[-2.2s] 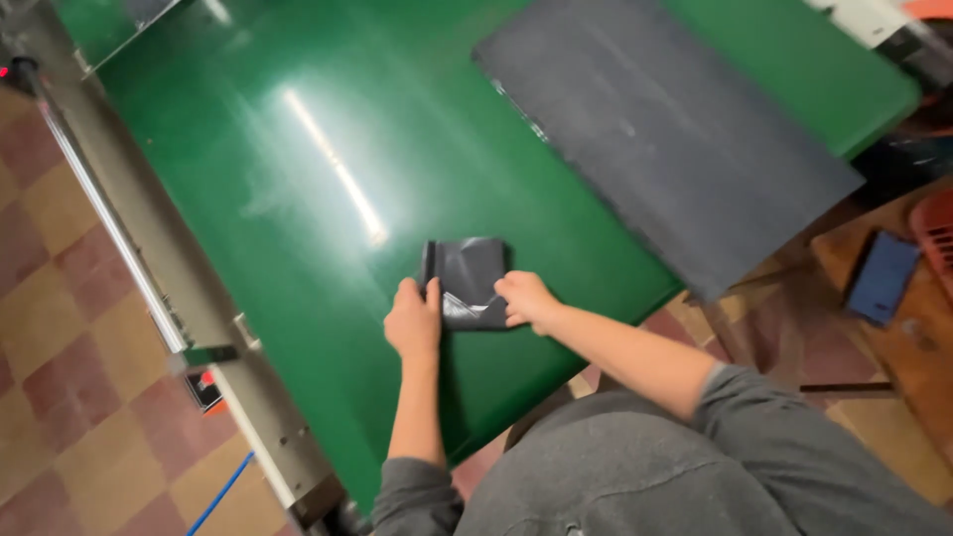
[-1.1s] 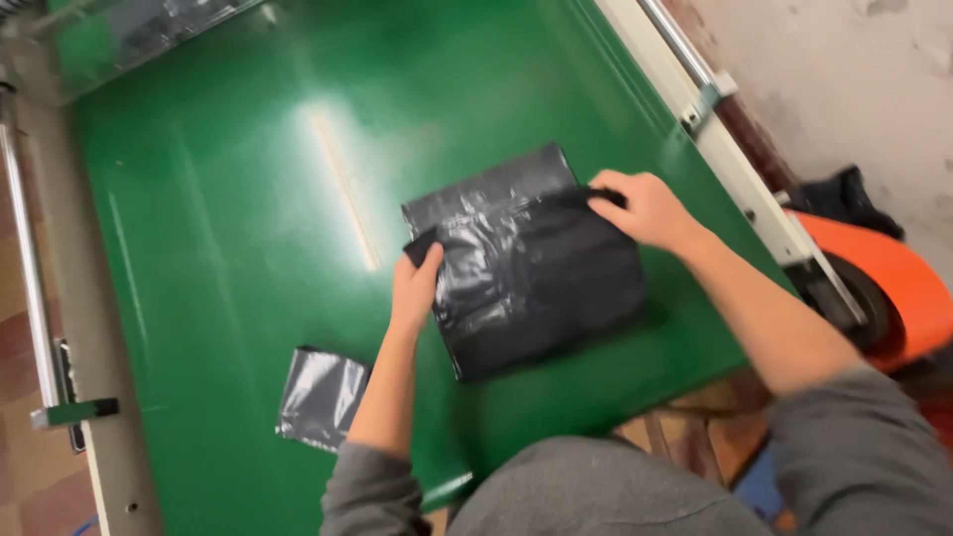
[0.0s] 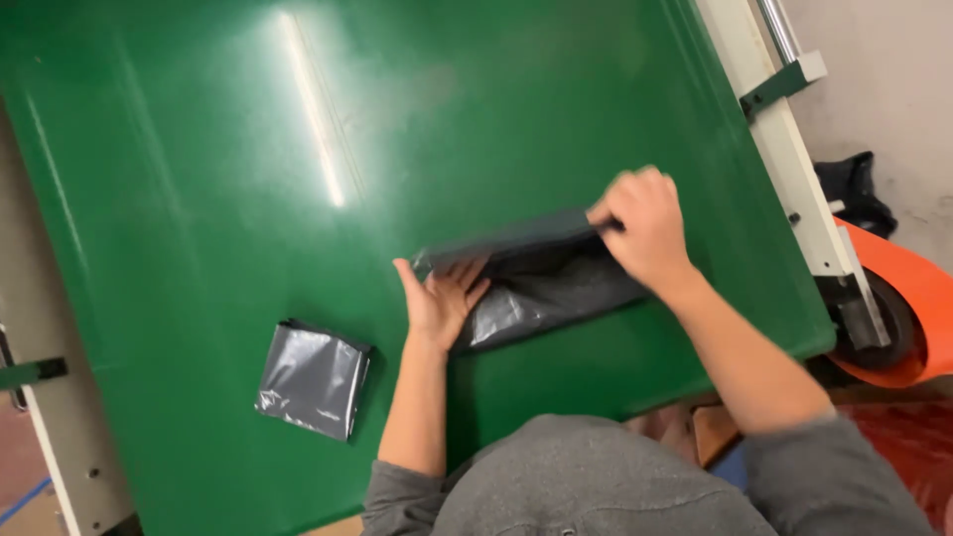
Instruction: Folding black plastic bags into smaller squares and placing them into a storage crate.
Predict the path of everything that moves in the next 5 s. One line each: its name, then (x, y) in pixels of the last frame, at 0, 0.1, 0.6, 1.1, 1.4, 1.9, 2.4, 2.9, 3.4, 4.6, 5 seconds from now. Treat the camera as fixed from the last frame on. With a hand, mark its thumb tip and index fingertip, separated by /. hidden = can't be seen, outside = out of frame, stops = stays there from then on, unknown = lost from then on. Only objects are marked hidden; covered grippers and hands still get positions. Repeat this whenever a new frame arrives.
black plastic bag: (314, 380) (314, 380) (314, 380) (314, 380) (314, 380) (314, 380) (314, 380) (338, 374) (320, 460) outside outside
black plastic bag: (533, 280) (535, 276) (537, 289) (542, 290) (553, 289) (578, 253) (438, 320) (353, 346) (329, 439) outside outside
left hand: (402, 259)/(462, 247) (391, 270)/(458, 260) (488, 364)/(460, 331) (508, 379)/(505, 358) (541, 296)/(541, 310) (547, 237)/(521, 237) (372, 361)/(357, 347) (300, 348)/(277, 345) (309, 437)/(301, 423) outside outside
right hand: (601, 224)/(595, 219) (622, 278)/(611, 270) (610, 321)/(597, 304) (531, 380)/(519, 349) (566, 347)/(558, 328) (609, 271)/(594, 270) (457, 331)/(464, 298) (362, 366)/(375, 339) (333, 464)/(329, 404) outside outside

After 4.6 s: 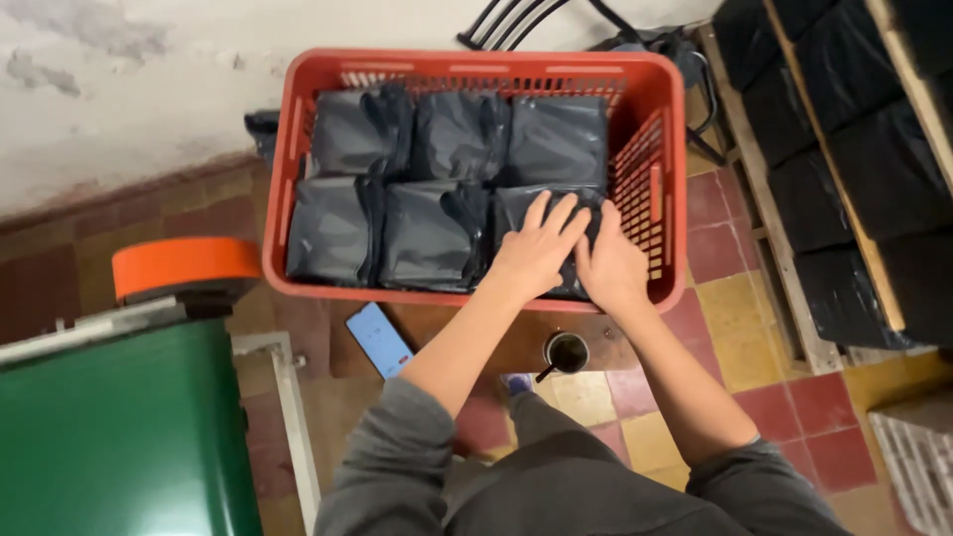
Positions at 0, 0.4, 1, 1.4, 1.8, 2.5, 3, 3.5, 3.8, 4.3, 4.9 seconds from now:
black plastic bag: (545, 241) (531, 258) hidden hidden hidden hidden hidden hidden hidden hidden hidden
black plastic bag: (545, 238) (529, 255) hidden hidden hidden hidden hidden hidden hidden hidden hidden
left hand: (553, 277)/(585, 211) (513, 349)/(502, 334) outside outside outside outside outside outside outside outside outside
right hand: (580, 236)/(609, 200) (581, 286)/(595, 247) outside outside outside outside outside outside outside outside outside

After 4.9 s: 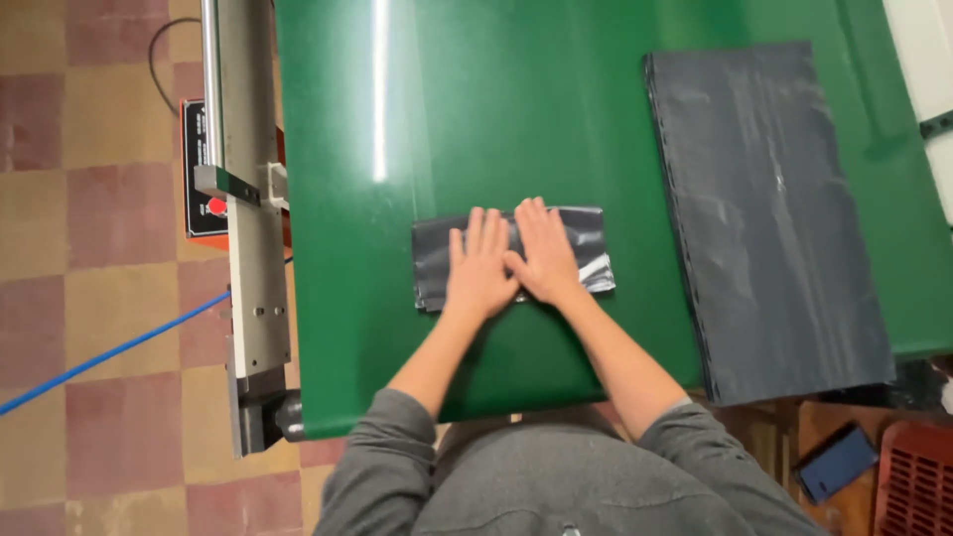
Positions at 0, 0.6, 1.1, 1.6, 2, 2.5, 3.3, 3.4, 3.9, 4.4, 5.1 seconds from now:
black plastic bag: (512, 258) (527, 285) (550, 271) (526, 271) stops
black plastic bag: (765, 220) (765, 220) (765, 220) (734, 209) (732, 229) (676, 223) (704, 240) (705, 242) (716, 245) (727, 253) (634, 247)
left hand: (520, 271)/(502, 220) (504, 302)/(501, 315) (527, 253)/(502, 253) (738, 379)/(771, 364) (752, 241)/(743, 249) (661, 126)/(643, 130) (623, 184)/(665, 192) (648, 192)/(665, 197) (701, 299)/(692, 292) (753, 216)/(722, 222) (650, 250)/(623, 239)
right hand: (506, 253)/(518, 207) (516, 344)/(509, 317) (587, 304)/(581, 300) (849, 392)/(869, 337) (921, 261)/(921, 249) (787, 120)/(796, 102) (842, 246)/(836, 234) (832, 259)/(825, 247) (761, 311)/(761, 271) (803, 266)/(783, 256) (680, 266)/(684, 242)

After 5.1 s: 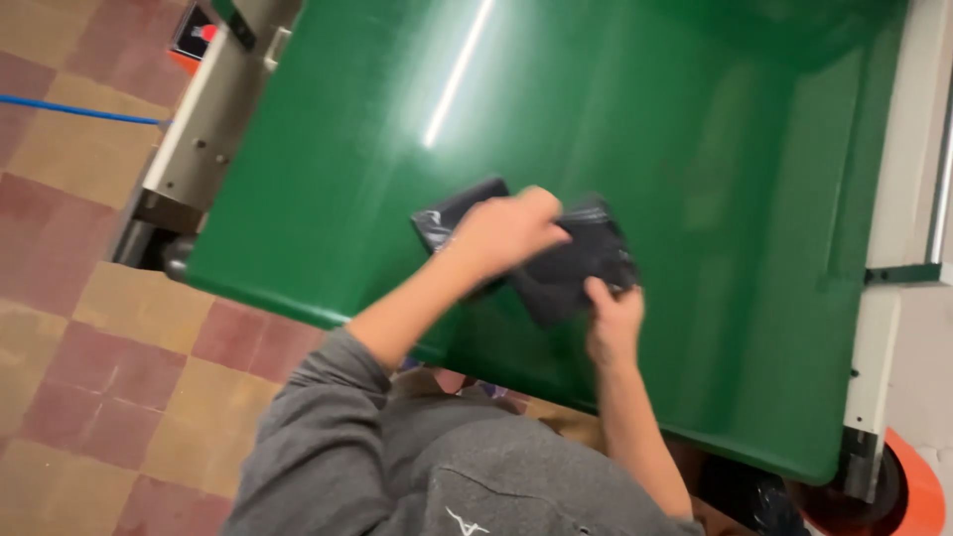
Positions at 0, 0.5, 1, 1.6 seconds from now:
black plastic bag: (454, 220) (487, 244) (569, 348) outside
black plastic bag: (573, 262) (500, 241) (557, 328) outside
left hand: (566, 240)/(548, 221) (485, 208)/(471, 177) (586, 340)/(627, 334) outside
right hand: (594, 280)/(610, 263) (501, 254)/(543, 228) (593, 377)/(631, 349) outside

